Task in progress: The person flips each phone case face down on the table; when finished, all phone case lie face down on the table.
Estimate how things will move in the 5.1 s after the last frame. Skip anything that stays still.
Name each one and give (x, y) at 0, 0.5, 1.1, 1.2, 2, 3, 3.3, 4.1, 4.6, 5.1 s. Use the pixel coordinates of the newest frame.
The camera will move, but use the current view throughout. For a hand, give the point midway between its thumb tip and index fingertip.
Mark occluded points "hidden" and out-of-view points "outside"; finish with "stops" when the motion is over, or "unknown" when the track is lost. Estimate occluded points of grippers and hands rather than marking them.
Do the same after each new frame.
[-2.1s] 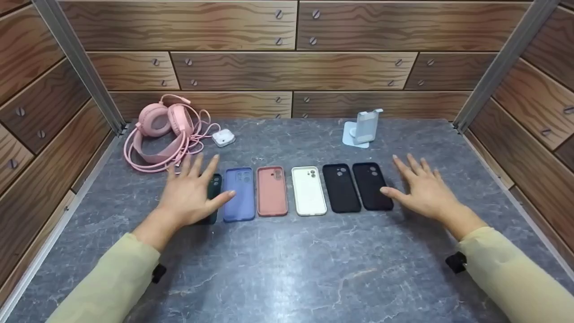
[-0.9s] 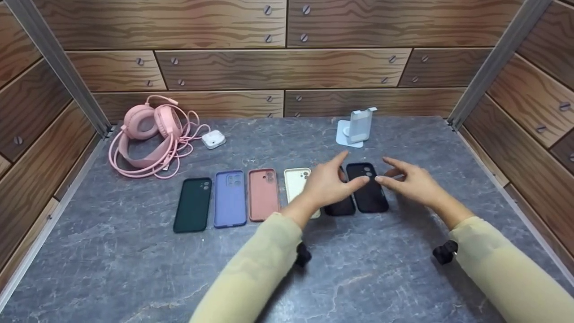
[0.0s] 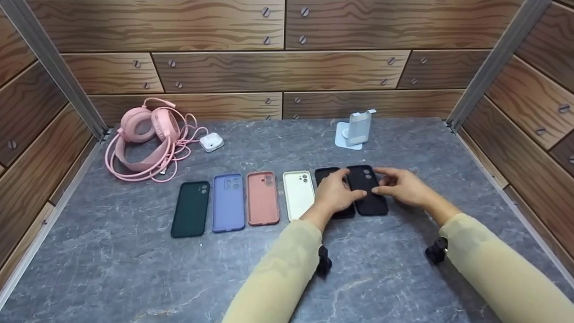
left hand: (362, 183) (362, 188) (362, 189) (363, 189) (363, 188) (377, 190) (377, 186) (376, 180) stops

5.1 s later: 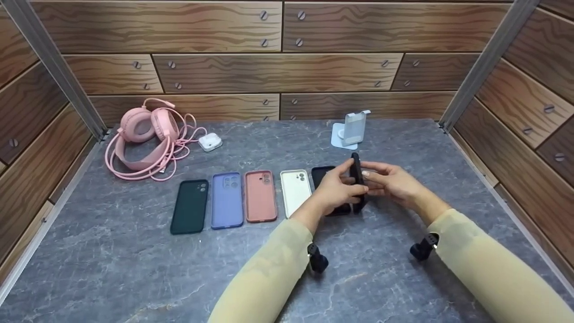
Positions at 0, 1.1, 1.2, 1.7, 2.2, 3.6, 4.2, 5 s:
left hand: (367, 177) (354, 182) (354, 181) (354, 182) (354, 181) (359, 188) (358, 190) (358, 192)
right hand: (367, 173) (366, 179) (366, 181) (366, 182) (373, 176) (377, 180) stops

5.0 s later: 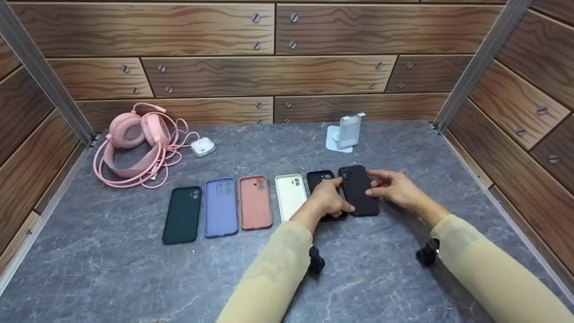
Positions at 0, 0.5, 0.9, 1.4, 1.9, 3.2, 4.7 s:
left hand: (354, 196) (355, 195) (352, 188) (327, 183) (328, 197) (324, 199) (336, 190)
right hand: (373, 185) (374, 187) (374, 186) (357, 185) (345, 189) (344, 190) (338, 181)

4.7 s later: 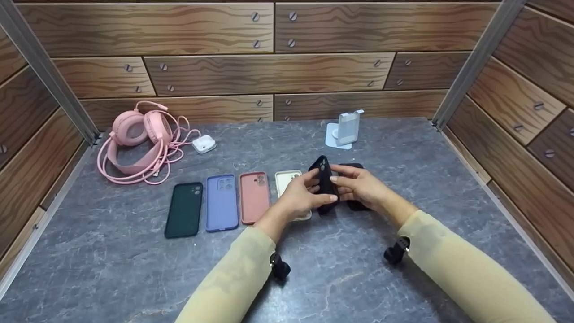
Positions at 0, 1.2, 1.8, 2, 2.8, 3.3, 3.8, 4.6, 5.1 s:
left hand: (335, 185) (334, 185) (330, 182) (329, 181) (325, 178) (322, 179) (321, 181) (320, 185) (319, 187)

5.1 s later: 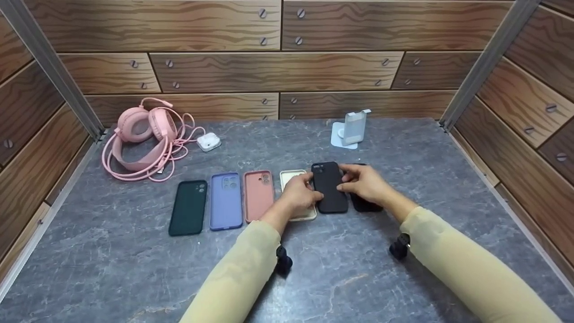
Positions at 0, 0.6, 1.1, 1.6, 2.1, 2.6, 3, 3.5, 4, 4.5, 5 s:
left hand: (324, 187) (324, 186) (305, 175) (289, 180) (292, 188) (294, 193) stops
right hand: (345, 180) (347, 180) (334, 179) (317, 183) (315, 187) (314, 190) (314, 191) (315, 192) (316, 191) (317, 188) (317, 185)

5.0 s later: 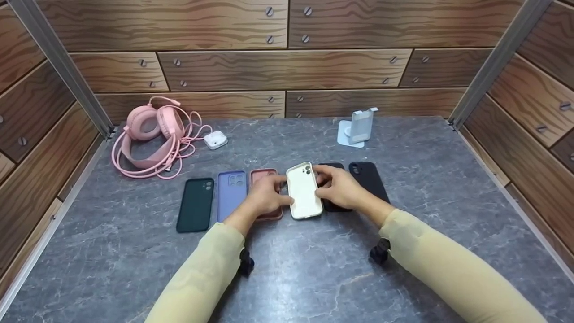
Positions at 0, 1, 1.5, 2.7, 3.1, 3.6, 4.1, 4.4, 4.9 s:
white phone case: (304, 190) (304, 190) (302, 189) (299, 187) (297, 187) (296, 187) (297, 182) (301, 180) (303, 178)
left hand: (300, 193) (306, 187) (313, 192) (310, 189) (308, 188) (306, 185) (305, 184) (305, 183) (300, 181)
right hand: (323, 183) (322, 182) (320, 181) (310, 180) (307, 180) (305, 181) (306, 179) (308, 177) (315, 175)

